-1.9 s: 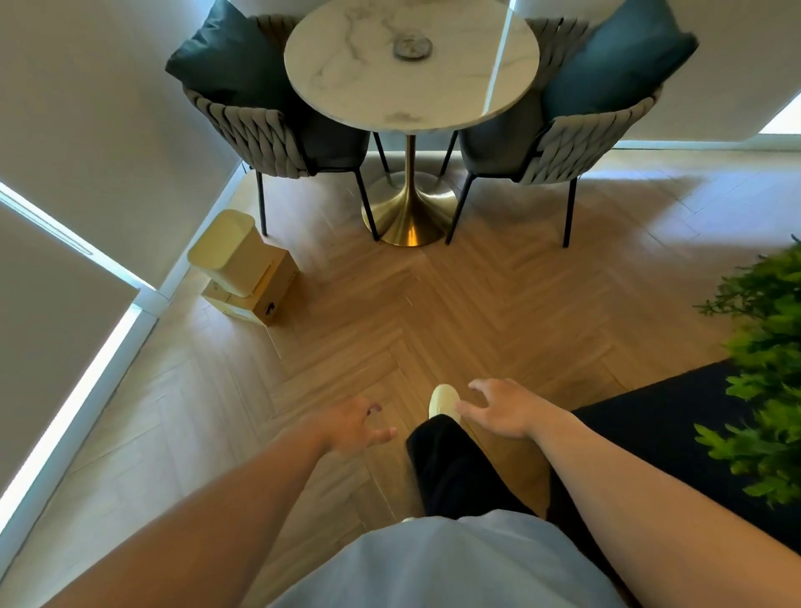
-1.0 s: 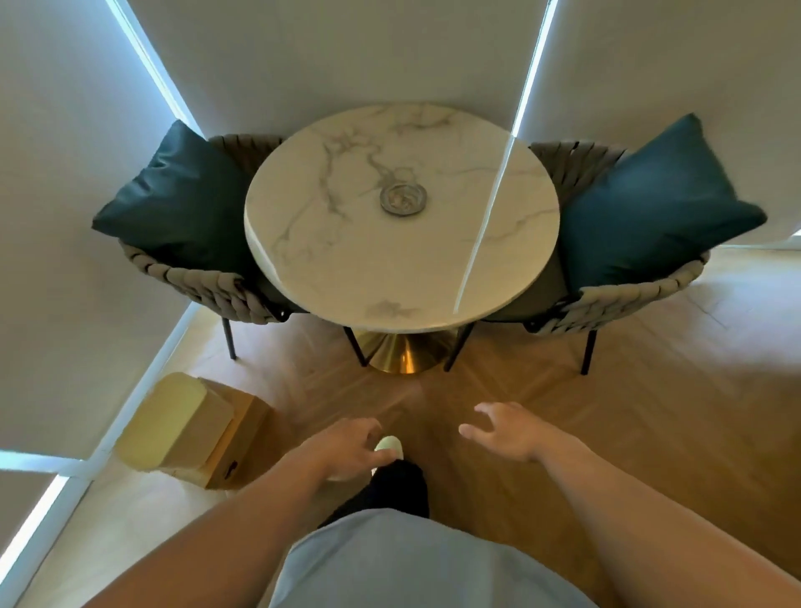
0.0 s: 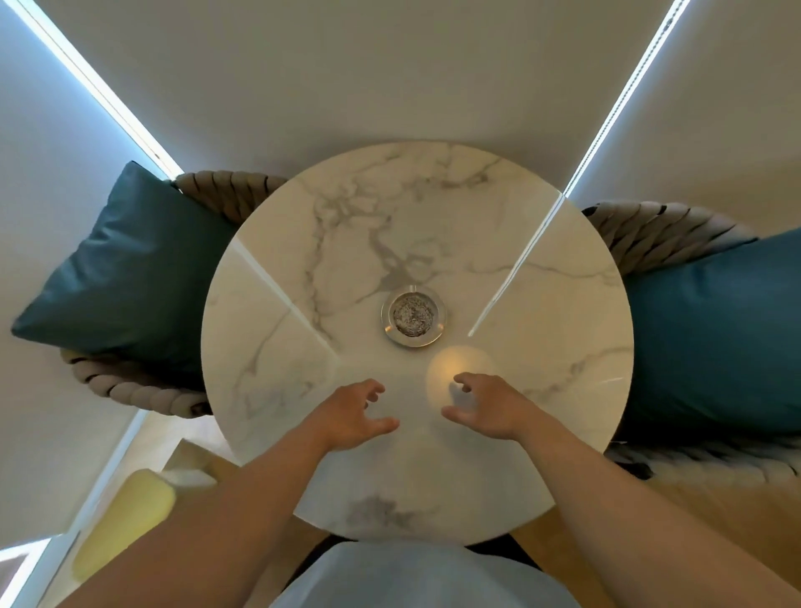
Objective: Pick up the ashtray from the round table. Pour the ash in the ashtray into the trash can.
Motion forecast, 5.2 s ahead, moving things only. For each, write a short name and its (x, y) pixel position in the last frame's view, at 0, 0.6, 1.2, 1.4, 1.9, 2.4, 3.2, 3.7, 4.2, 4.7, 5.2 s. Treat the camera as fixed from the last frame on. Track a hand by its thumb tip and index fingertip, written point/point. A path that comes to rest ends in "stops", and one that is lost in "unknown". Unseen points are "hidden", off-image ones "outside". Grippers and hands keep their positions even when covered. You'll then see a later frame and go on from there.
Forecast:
round metal ashtray: (413, 316) (413, 315) (414, 316) (415, 316) (414, 315) (407, 306) (390, 328) (336, 382) (214, 509) outside outside
left hand: (400, 421)/(384, 390) (402, 347)/(383, 289) (406, 349)/(390, 290) (407, 349)/(390, 293) (408, 345)/(392, 296) (402, 343)/(385, 285) (385, 377)/(362, 306) (346, 433)/(303, 373) (231, 562)/(169, 511) outside outside
right hand: (441, 411)/(458, 379) (426, 348)/(441, 303) (424, 350)/(442, 287) (425, 349)/(441, 288) (425, 347)/(440, 289) (417, 341)/(431, 282) (409, 371)/(412, 306) (366, 421)/(350, 355) (249, 541)/(212, 472) outside outside/(28, 594)

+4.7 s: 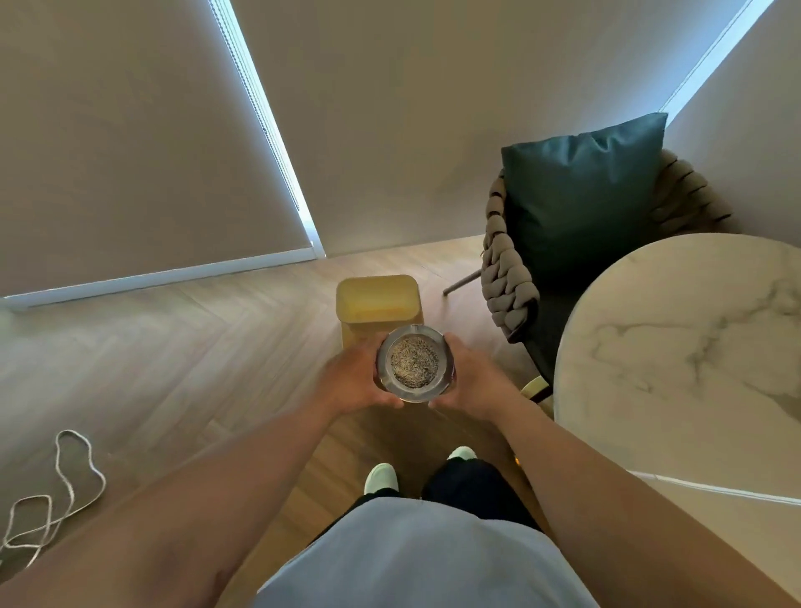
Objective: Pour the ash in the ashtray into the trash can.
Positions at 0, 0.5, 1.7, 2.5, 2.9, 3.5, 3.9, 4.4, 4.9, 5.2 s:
round metal ashtray: (414, 364) (389, 311) (382, 297) (384, 287) (382, 297) (384, 300) (385, 299) (383, 294) (391, 290) (393, 290)
left hand: (409, 407)/(400, 336) (389, 344)/(371, 291) (372, 316)/(370, 281) (374, 320)/(359, 275) stops
right hand: (425, 403)/(433, 345) (398, 317)/(407, 291) (399, 294)/(400, 293) (398, 287)/(398, 285) (398, 306)/(396, 301) (399, 311)/(398, 305) (400, 312)/(399, 305) (400, 302)/(398, 299) (407, 291)/(403, 290) (409, 293)/(408, 288)

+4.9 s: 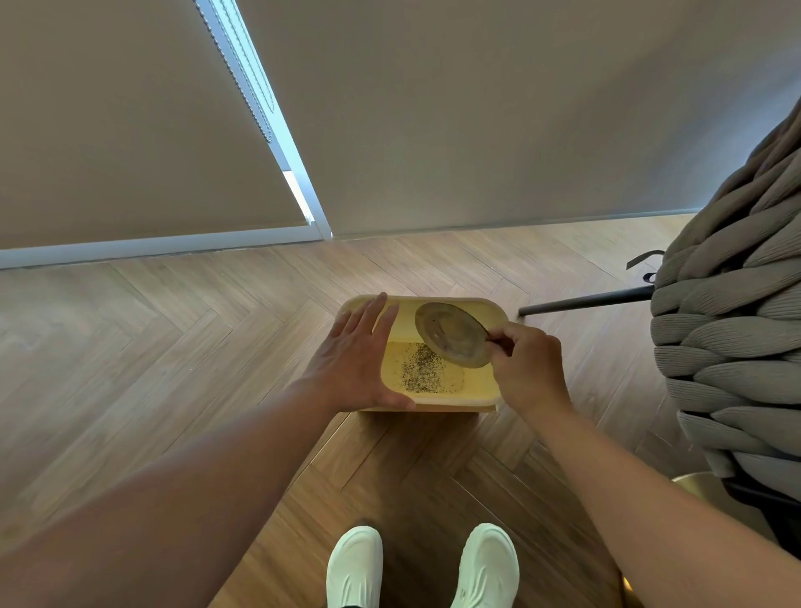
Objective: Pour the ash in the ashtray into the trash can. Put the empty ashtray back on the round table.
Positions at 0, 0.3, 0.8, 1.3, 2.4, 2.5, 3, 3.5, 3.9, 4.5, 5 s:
round metal ashtray: (454, 335) (458, 334) (453, 339) (441, 352) (433, 353) (433, 353) (443, 355) hidden hidden hidden hidden
left hand: (417, 406)/(395, 300) (420, 411)/(394, 307) (417, 391)/(397, 310) (431, 402)/(407, 316) (424, 401)/(400, 316) (422, 401)/(401, 314) (426, 440)/(398, 310) unknown
right hand: (490, 342)/(482, 338) (493, 346)/(492, 334) (486, 355)/(490, 345) (475, 364)/(478, 345) (455, 397)/(457, 317) (455, 398)/(456, 318) (477, 425)/(474, 305) unknown

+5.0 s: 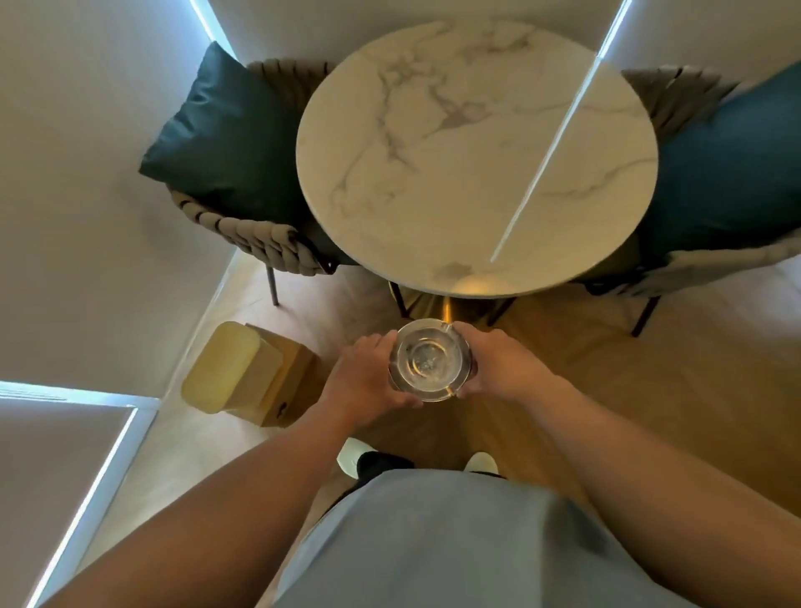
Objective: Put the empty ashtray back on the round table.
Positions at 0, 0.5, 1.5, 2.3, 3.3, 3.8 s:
round metal ashtray: (431, 360) (497, 372) (457, 232) (477, 157) (464, 148) (465, 146)
left hand: (425, 403)/(406, 336) (489, 415)/(465, 338) (448, 261)/(439, 210) (470, 181)/(459, 144) (454, 169)/(448, 133) (454, 169)/(445, 128)
right hand: (455, 400)/(446, 337) (522, 419)/(515, 344) (473, 268)/(480, 215) (493, 186)/(497, 146) (474, 170)/(486, 137) (475, 167)/(489, 129)

